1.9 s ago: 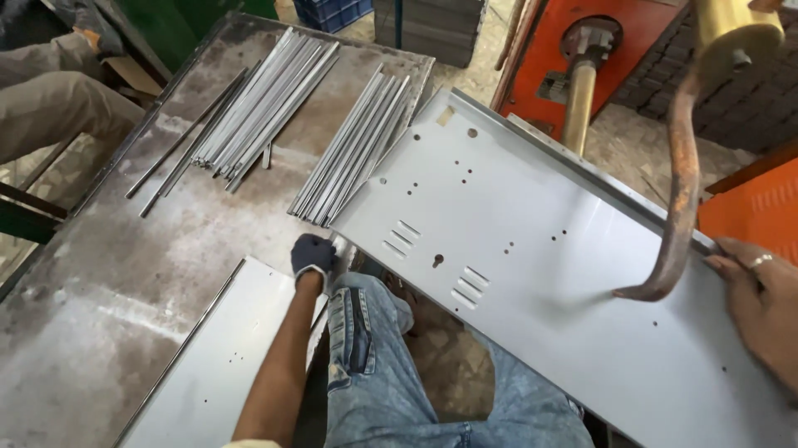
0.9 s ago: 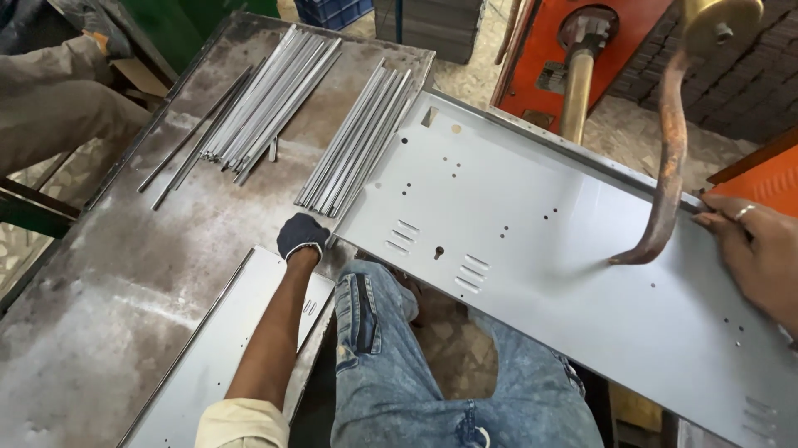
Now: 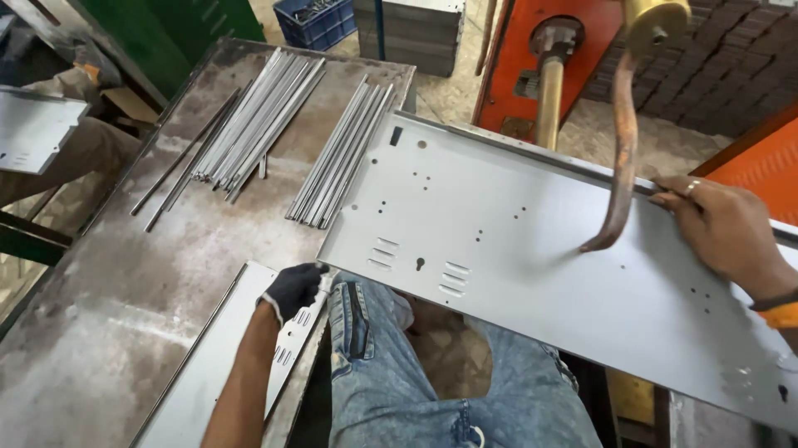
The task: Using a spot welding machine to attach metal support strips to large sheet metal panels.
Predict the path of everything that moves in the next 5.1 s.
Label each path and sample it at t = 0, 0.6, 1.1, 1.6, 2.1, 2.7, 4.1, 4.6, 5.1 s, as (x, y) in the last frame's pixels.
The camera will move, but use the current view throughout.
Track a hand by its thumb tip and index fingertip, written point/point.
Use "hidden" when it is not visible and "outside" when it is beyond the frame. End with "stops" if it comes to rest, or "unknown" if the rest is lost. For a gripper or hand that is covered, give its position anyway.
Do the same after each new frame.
grey sheet metal panel: (574, 255) (576, 276) (575, 273) (574, 277) (574, 278) (591, 284) (576, 351) (663, 387) (670, 403)
metal spacer bar: (630, 180) (621, 186) (614, 182) (618, 181) (614, 186) (632, 193) (628, 253) (729, 287) (728, 305)
thin metal support strip: (334, 246) (355, 233) (592, 197) (594, 188) (595, 193) (607, 198) (602, 258) (699, 287) (701, 304)
left hand: (318, 268)/(323, 267) (145, 278)/(176, 257) (446, 186)/(434, 182) (392, 138)/(404, 117) (397, 127)/(407, 105) (422, 166)/(421, 166) (394, 223)/(381, 218) (485, 229)/(479, 223) (497, 247)/(484, 240)
right hand: (672, 198)/(666, 182) (648, 192)/(637, 180) (635, 198)/(625, 180) (647, 192)/(647, 175) (639, 195)/(637, 180) (743, 223)/(735, 201) outside (732, 296)/(740, 288) (731, 311)/(744, 308)

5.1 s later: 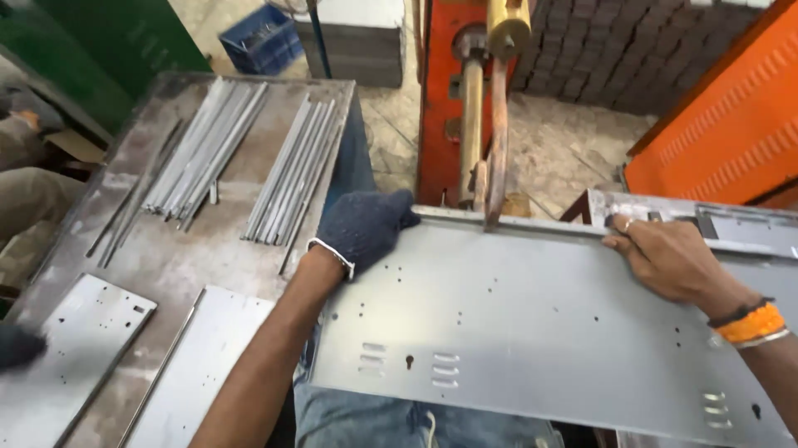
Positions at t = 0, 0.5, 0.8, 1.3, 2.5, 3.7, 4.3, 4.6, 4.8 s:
grey sheet metal panel: (567, 321) (618, 317) (625, 321) (527, 281) (382, 300) (343, 309) (430, 370) (442, 377) (435, 367)
metal spacer bar: (598, 231) (648, 225) (649, 228) (556, 195) (409, 213) (351, 227) (453, 308) (466, 312) (542, 302)
thin metal support strip: (580, 235) (630, 230) (631, 234) (536, 200) (388, 218) (339, 233) hidden hidden hidden
left hand: (410, 214)/(400, 211) (457, 173)/(451, 183) (452, 173)/(458, 189) (338, 159)/(338, 168) (461, 228)/(443, 222) (394, 239)/(372, 239) (473, 333)/(455, 310) (463, 333)/(450, 313) (423, 314)/(421, 300)
right hand: (611, 239)/(623, 236) (668, 233)/(689, 228) (672, 236)/(695, 242) (622, 211)/(632, 203) (513, 227)/(535, 231) (547, 226)/(539, 222) (507, 339)/(519, 299) (510, 329)/(528, 298) (585, 305)/(607, 285)

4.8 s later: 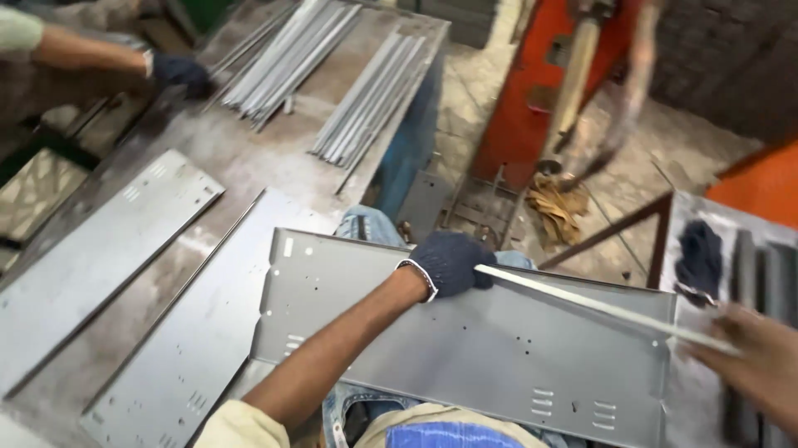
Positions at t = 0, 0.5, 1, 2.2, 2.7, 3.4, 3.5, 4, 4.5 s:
grey sheet metal panel: (461, 339) (248, 300) (261, 270) stops
grey sheet metal panel: hidden hidden hidden outside outside outside outside (763, 300) (777, 222)
metal spacer bar: (611, 310) (525, 244) (483, 264) outside outside outside outside (746, 380) outside
left hand: (485, 281)/(485, 267) (235, 226)/(235, 222) (394, 238)/(399, 218) (712, 385)/(705, 384) (711, 381)/(705, 383) (739, 303)/(736, 296) (757, 275)/(756, 270) (698, 331)/(721, 319) (570, 247)/(597, 229)
right hand: (661, 328)/(695, 316) (611, 318)/(620, 317) (569, 332)/(574, 324) outside (781, 422)/(797, 420) outside outside outside outside

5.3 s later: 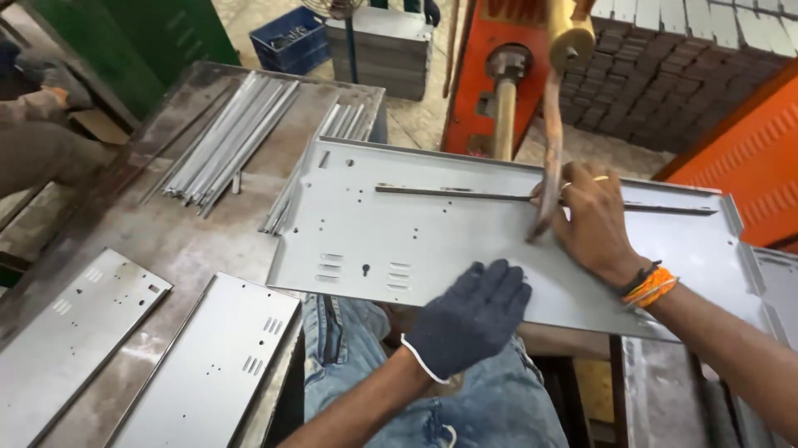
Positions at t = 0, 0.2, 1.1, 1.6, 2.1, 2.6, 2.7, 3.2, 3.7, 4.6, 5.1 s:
grey sheet metal panel: (511, 236) (500, 242) (507, 223) (517, 248) (512, 242) (520, 240) (521, 243) (514, 247) (506, 235) (514, 248) (519, 256)
metal spacer bar: (546, 199) (558, 178) (565, 166) (558, 171) (546, 161) (546, 163) (545, 163) (548, 167) (540, 163) (543, 170) (548, 177)
thin metal support strip: (309, 218) (311, 218) (316, 220) (271, 240) (350, 233) (452, 204) (498, 202) (525, 173) (514, 166) (519, 172) (530, 181)
left hand: (503, 316)/(518, 287) (502, 314)/(515, 287) (305, 247)/(302, 247) (237, 305)/(242, 298) (150, 235)/(168, 222) (286, 195)/(281, 188) (346, 191)/(338, 186) (349, 160)/(352, 152) (344, 145)/(351, 127) (373, 159)/(370, 155) (367, 164)/(365, 161)
right hand: (542, 208)/(539, 200) (537, 184)/(565, 169) (586, 177)/(589, 179) (564, 171)/(560, 166) (550, 161)/(549, 156) (552, 164)/(548, 160) (553, 163)/(547, 159) (557, 174)/(551, 163) (545, 178)/(539, 160) (567, 180)/(567, 169) (681, 198)/(676, 190)

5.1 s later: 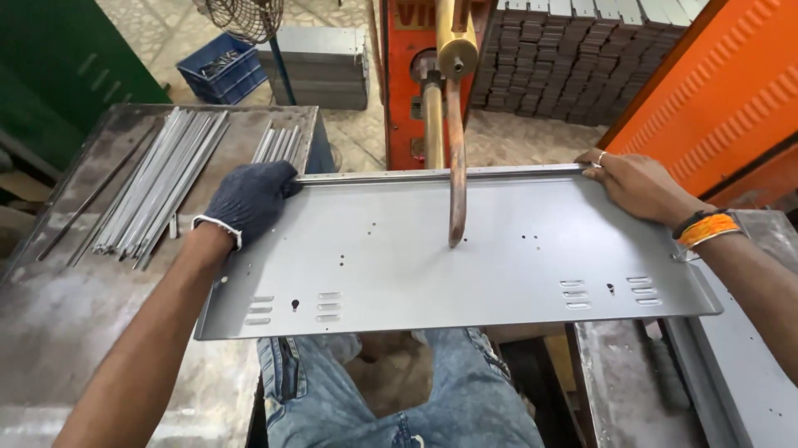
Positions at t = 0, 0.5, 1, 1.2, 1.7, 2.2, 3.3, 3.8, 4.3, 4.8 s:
grey sheet metal panel: (455, 251) (460, 307) (466, 329) (465, 321) (529, 328) (543, 335) (581, 337) (425, 315) (375, 313) (345, 323)
metal spacer bar: (468, 171) (473, 216) (482, 236) (480, 230) (547, 236) (560, 241) (586, 243) (440, 224) (395, 225) (370, 229)
thin metal support strip: (449, 178) (455, 222) (465, 243) (463, 237) (530, 243) (543, 247) (571, 248) (422, 231) (376, 230) (351, 236)
left hand: (289, 187)/(288, 184) (284, 228)/(279, 225) (288, 248)/(283, 246) (289, 250)/(281, 248) (364, 236)/(361, 232) (376, 244)/(376, 237) (438, 226)/(429, 229) (229, 216)/(233, 232) (419, 238)/(407, 232) (423, 244)/(401, 240)
right hand: (591, 170)/(587, 162) (605, 213)/(603, 212) (617, 237)/(612, 227) (617, 237)/(613, 224) (568, 242)/(580, 239) (583, 246)/(588, 241) unknown

